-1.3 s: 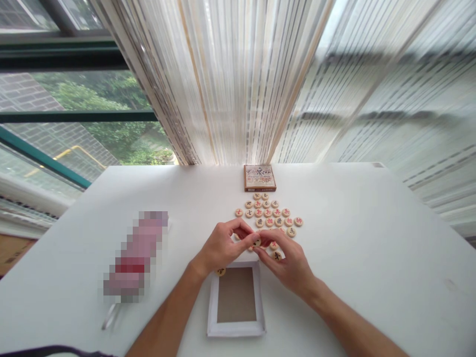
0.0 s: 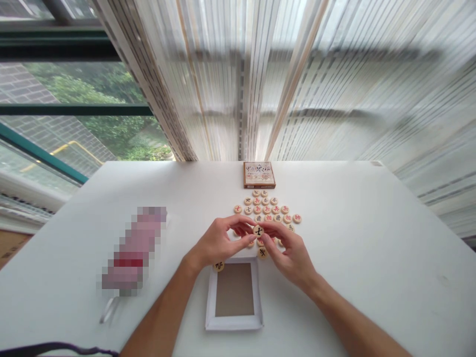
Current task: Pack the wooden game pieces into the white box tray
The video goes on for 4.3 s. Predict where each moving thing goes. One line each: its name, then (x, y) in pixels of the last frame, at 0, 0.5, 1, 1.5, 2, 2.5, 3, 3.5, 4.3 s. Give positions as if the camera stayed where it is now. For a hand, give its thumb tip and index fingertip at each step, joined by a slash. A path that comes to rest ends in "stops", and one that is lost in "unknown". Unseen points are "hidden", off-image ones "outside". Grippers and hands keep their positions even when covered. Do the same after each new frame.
left hand: (255, 238)/(257, 226) (259, 244)/(261, 236) (256, 241)/(258, 229) (254, 235)/(257, 226) (254, 234)/(255, 226) (258, 237)/(254, 232) (253, 224)/(253, 229) (257, 236)/(257, 223) (260, 244)/(261, 236)
right hand: (263, 236)/(258, 225) (260, 237)/(261, 236) (266, 234)/(258, 227) (262, 237)/(258, 226) (260, 239)/(257, 227) (259, 242)/(256, 235) (259, 239)/(256, 229) (262, 235)/(258, 225) (259, 239)/(262, 237)

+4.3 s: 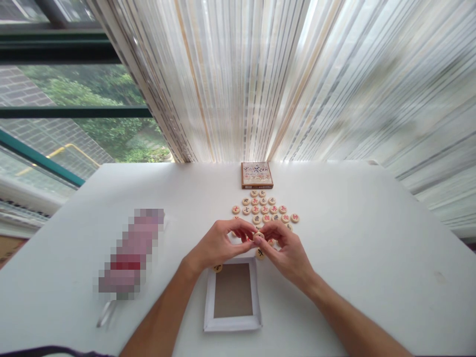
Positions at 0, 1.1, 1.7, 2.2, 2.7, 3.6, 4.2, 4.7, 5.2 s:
round wooden piece with black 士 character: (258, 236) (255, 235) (253, 243) (229, 269) (228, 270) (228, 268) stops
left hand: (258, 243)/(259, 235) (249, 237)/(251, 231) (219, 270)/(216, 255) (218, 269)/(214, 259) (217, 269)/(214, 260) (217, 267)/(214, 261) (219, 267)/(214, 260) (221, 265)/(214, 260) (226, 259)/(217, 259)
right hand: (257, 238)/(260, 236) (259, 240)/(255, 232) (255, 248)/(252, 244) (232, 272)/(230, 271) (229, 268)/(228, 274) (233, 271)/(232, 272) (233, 267)/(232, 269) stops

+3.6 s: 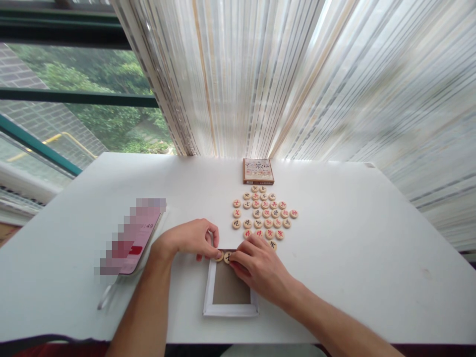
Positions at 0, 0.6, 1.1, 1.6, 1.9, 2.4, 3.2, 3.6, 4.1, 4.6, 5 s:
left hand: (218, 257)/(214, 251) (219, 256)/(214, 250) (221, 255)/(214, 250) (227, 249)/(217, 250) (229, 244)/(221, 244) (230, 256)/(226, 249) (233, 215)/(229, 219) (230, 213)/(227, 216) (230, 212)/(227, 216) (230, 213)/(227, 216) (236, 214)/(234, 220)
right hand: (233, 261)/(232, 262) (233, 257)/(232, 259) (233, 257)/(231, 259) (235, 258)/(232, 256) (251, 241)/(246, 240) (266, 224)/(262, 225) (268, 220)/(261, 215) (261, 215)/(260, 216) (255, 211)/(257, 215) (253, 212)/(257, 215) (253, 212)/(255, 211)

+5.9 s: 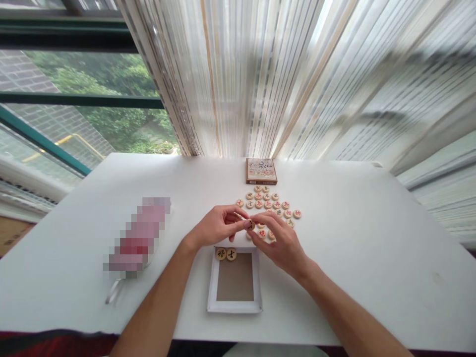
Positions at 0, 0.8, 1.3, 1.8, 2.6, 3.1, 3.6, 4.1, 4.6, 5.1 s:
round wooden piece with black 象 character: (251, 224) (250, 221) (252, 222) (260, 224) (255, 217) (248, 223) (250, 226) (250, 223) (253, 224) (263, 223)
left hand: (251, 225)/(251, 223) (249, 227)/(250, 218) (249, 228)/(250, 220) (248, 219)/(246, 216) (249, 221)/(249, 216) (252, 226)/(249, 220) (252, 224)/(251, 223) (248, 221)/(253, 218) (245, 218)/(246, 218) (237, 211)/(238, 209)
right hand: (254, 230)/(250, 222) (257, 227)/(252, 219) (255, 229)/(251, 218) (259, 224)/(260, 221) (260, 222)/(255, 211) (254, 229)/(249, 219) (251, 234)/(248, 221) (252, 231)/(248, 218) (256, 228)/(255, 220) (259, 227)/(262, 221)

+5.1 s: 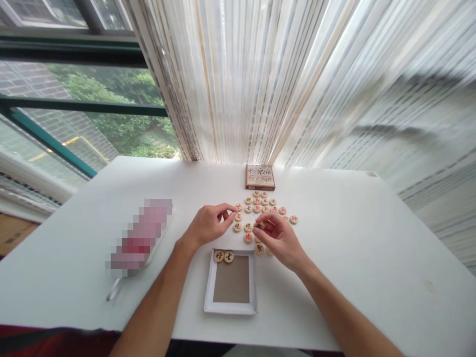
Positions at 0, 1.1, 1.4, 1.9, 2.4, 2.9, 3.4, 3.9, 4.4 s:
round wooden piece with black 象 character: (260, 226) (245, 246) (239, 256) stops
left hand: (235, 215)/(236, 213) (226, 262)/(234, 251) (227, 261)/(234, 252) (227, 261)/(234, 251) (226, 261)/(233, 251) (227, 261)/(234, 250) (228, 261)/(233, 251) (228, 262)/(233, 251) (230, 257)/(233, 250)
right hand: (255, 230)/(258, 224) (245, 247)/(243, 246) (243, 256)/(239, 258) (241, 260)/(239, 262) (242, 259)/(245, 262) (243, 261)/(246, 262) (242, 262)/(246, 262) (259, 233)/(256, 234) (261, 229)/(256, 230)

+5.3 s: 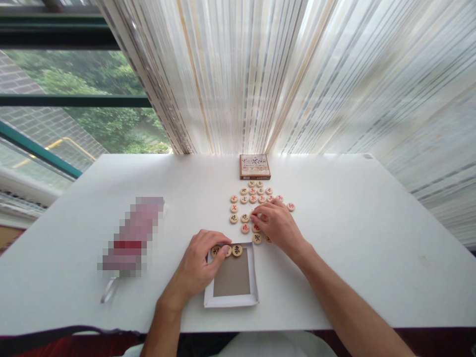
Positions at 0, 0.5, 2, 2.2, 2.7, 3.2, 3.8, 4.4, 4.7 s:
round wooden piece with black 馬 character: (254, 216) (255, 214) (246, 219) (243, 217) (244, 218) (245, 217) (245, 216) stops
left hand: (227, 247)/(232, 244) (225, 244)/(231, 242) (245, 225)/(247, 214) (243, 222)/(245, 213) (243, 223)/(243, 213) (243, 223)/(244, 212) (243, 222)/(244, 212) stops
right hand: (253, 216)/(252, 216) (254, 214)/(253, 214) (249, 226)/(249, 226) (249, 226)/(248, 225) (251, 224)/(248, 222) (250, 223)/(248, 216) (249, 222)/(247, 214) stops

